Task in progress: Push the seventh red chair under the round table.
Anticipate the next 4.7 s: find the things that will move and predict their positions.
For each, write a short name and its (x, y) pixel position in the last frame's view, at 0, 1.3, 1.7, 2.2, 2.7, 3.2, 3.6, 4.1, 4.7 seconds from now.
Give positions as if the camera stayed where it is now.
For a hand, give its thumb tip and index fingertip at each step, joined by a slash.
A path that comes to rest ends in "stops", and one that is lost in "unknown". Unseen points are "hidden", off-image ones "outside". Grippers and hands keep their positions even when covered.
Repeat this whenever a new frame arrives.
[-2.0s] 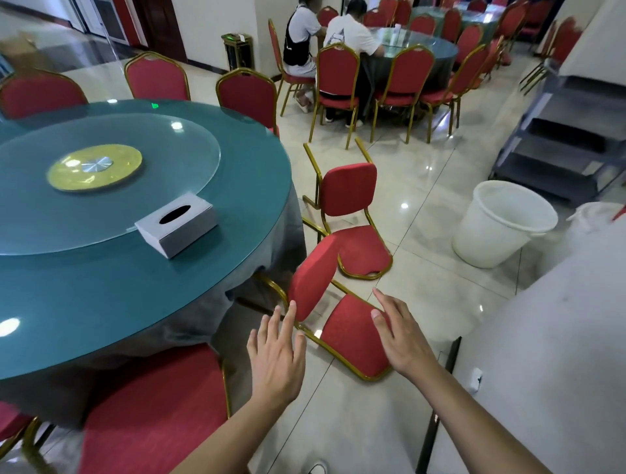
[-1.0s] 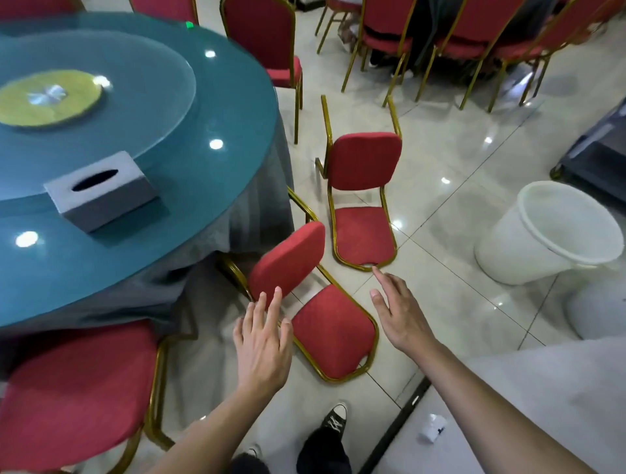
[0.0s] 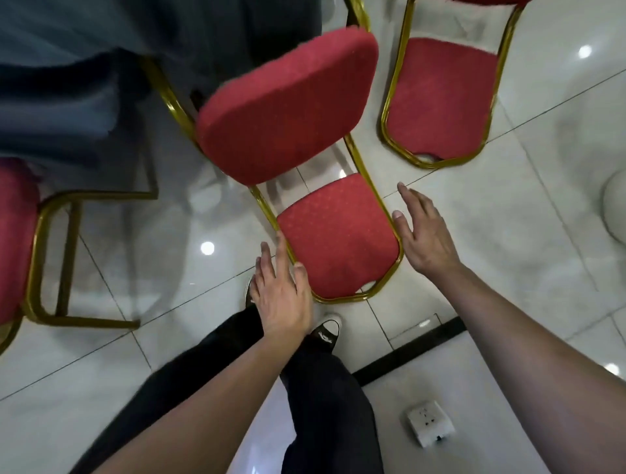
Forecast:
red chair with gold frame: (298, 147) (296, 160) (290, 156) (289, 153) (291, 149) (297, 137) (264, 102) outside outside
left hand: (295, 263)/(280, 232) (314, 251)/(294, 236) (311, 253)/(290, 236) (315, 274)/(288, 254) (313, 309)/(280, 287) (272, 317)/(256, 295) (247, 303)/(264, 274) unknown
right hand: (397, 210)/(401, 184) (369, 228)/(380, 205) (371, 228)/(382, 203) (395, 240)/(409, 212) (437, 262)/(455, 223) (469, 256)/(495, 227) (566, 153)/(550, 175) unknown

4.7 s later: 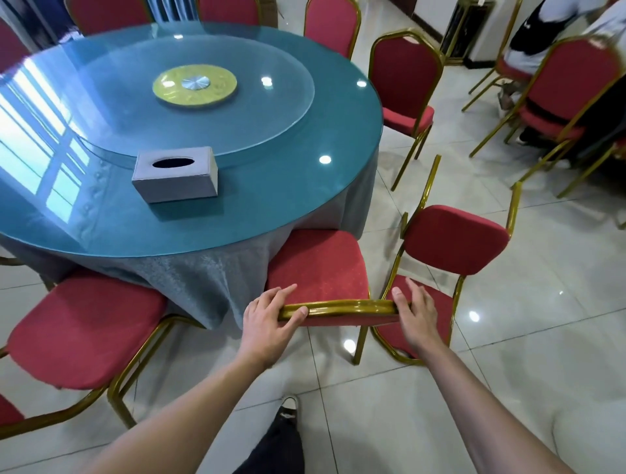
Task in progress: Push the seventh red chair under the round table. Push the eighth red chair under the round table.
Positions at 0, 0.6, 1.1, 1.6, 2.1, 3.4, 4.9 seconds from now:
red chair with gold frame: (321, 279) (339, 246) (339, 240) (355, 231) (368, 223) (379, 239) hidden
left hand: (303, 306)/(297, 285) (334, 274)/(319, 257) (349, 262)/(328, 247) (378, 237)/(353, 228) (393, 227)/(364, 221) (309, 271)/(274, 264) unknown
right hand: (395, 290)/(405, 278) (403, 249)/(411, 232) (405, 224)/(407, 211) (418, 199)/(414, 189) (426, 193)/(415, 183) (347, 197)/(324, 182) outside

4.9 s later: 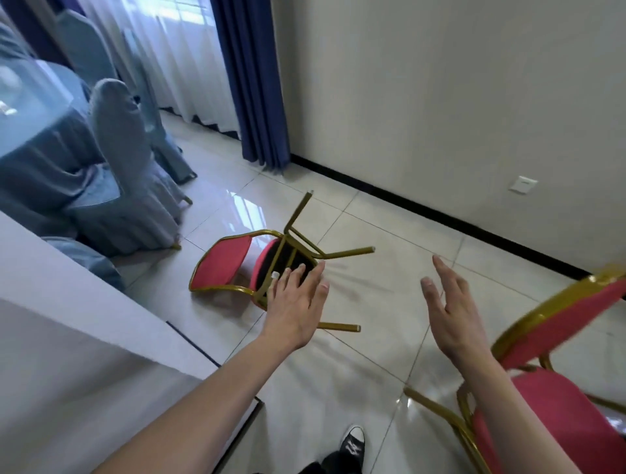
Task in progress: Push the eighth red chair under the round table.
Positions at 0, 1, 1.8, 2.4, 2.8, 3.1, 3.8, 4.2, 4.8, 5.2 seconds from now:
red chair with gold frame: (269, 266) (269, 266) (269, 266) (269, 266) (269, 266) (269, 266) (271, 273) (267, 266) (240, 234) (226, 209)
left hand: (322, 278)/(320, 257) (228, 207)/(217, 207) (196, 197)/(183, 207) (205, 219)/(193, 222) (214, 251)/(205, 255) (217, 268)/(210, 273) (222, 273)/(209, 280) (218, 263)/(195, 278) (198, 227)/(173, 239) (162, 192)/(167, 208)
right hand: (426, 275)/(436, 251) (281, 166)/(277, 156) (236, 160)/(226, 153) (226, 194)/(219, 191) (236, 225)/(232, 222) (236, 237)/(233, 232) (236, 244)/(236, 237) (234, 234)/(238, 221) (224, 197)/(232, 188) (228, 164)/(239, 171)

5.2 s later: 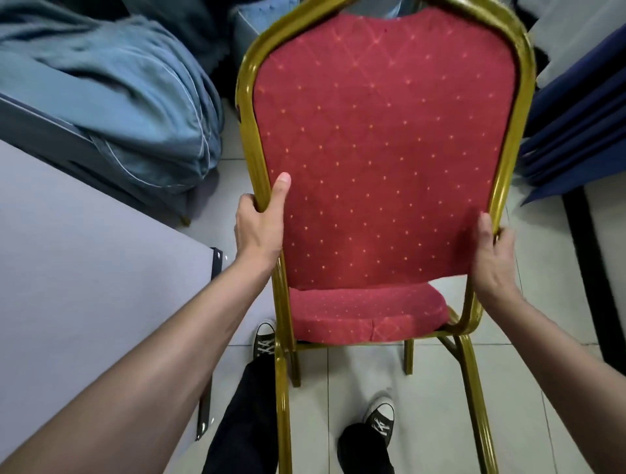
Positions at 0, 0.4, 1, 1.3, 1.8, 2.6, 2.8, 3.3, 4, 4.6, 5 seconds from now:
red chair with gold frame: (372, 283) (407, 321) outside hidden hidden hidden outside outside outside outside outside
left hand: (284, 175)/(276, 198) (303, 178)/(288, 202) unknown
right hand: (486, 218)/(483, 233) (622, 233)/(547, 247) outside unknown

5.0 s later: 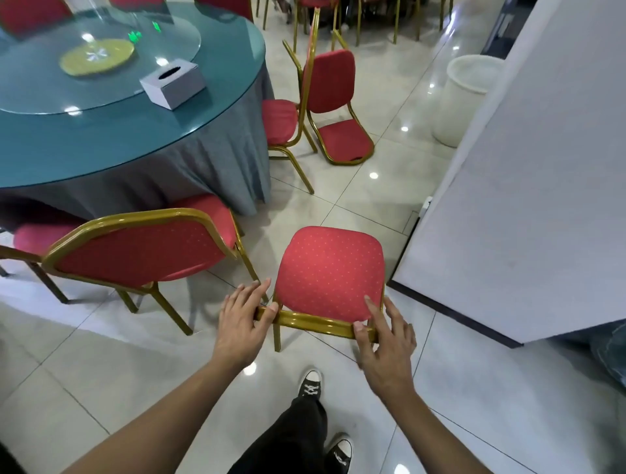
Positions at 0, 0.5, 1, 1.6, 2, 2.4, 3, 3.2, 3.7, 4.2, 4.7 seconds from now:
red chair with gold frame: (328, 288) (313, 219) (298, 182) (300, 149) (296, 122) (289, 112) (285, 96) (289, 93) (296, 89) (282, 85) (282, 79)
left hand: (272, 302)/(268, 277) (283, 236)/(271, 224) (297, 191)/(282, 189) (311, 156)/(296, 161) (307, 130)/(290, 138) (315, 113)/(299, 117) (306, 101)/(289, 104) (304, 97)/(285, 105) (302, 104)/(284, 111) (279, 96)/(261, 106) (277, 90)/(259, 103)
right hand: (360, 319)/(366, 295) (360, 228)/(359, 219) (360, 175)/(357, 171) (355, 134)/(348, 132) (341, 104)/(333, 108) (335, 84)/(326, 90) (332, 79)/(323, 85) (335, 80)/(323, 84) (331, 73)/(320, 82) (305, 67)/(294, 72) (304, 65)/(291, 72)

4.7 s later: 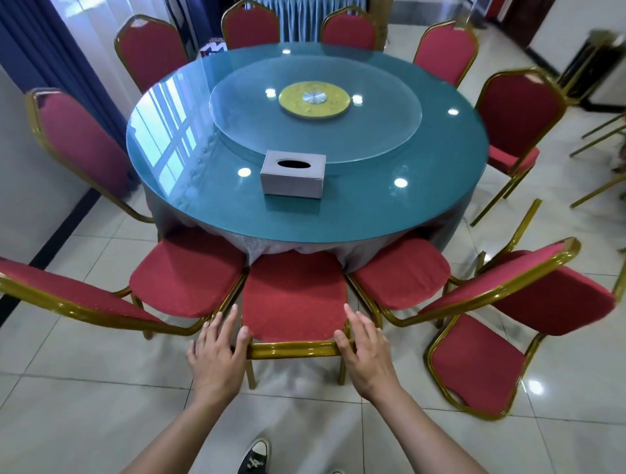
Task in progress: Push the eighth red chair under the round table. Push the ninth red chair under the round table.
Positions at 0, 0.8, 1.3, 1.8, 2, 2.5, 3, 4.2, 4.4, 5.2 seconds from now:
red chair with gold frame: (295, 311) (262, 297) stops
red chair with gold frame: (538, 308) (538, 308) (538, 308) (538, 308) (538, 308) (538, 308) (538, 308) (488, 336) (496, 338) (562, 308)
left hand: (242, 328)/(235, 305) (411, 322)/(407, 291) (621, 336)/(623, 305) outside outside (617, 312)/(600, 296) (528, 339)/(517, 327) (465, 354)/(460, 338) (473, 358)/(468, 340) (538, 352)/(518, 334)
right hand: (341, 330)/(346, 304) (480, 336)/(489, 306) outside outside outside outside (585, 364)/(593, 356) (502, 372)/(520, 367) (513, 372)/(531, 369) (594, 374)/(604, 373)

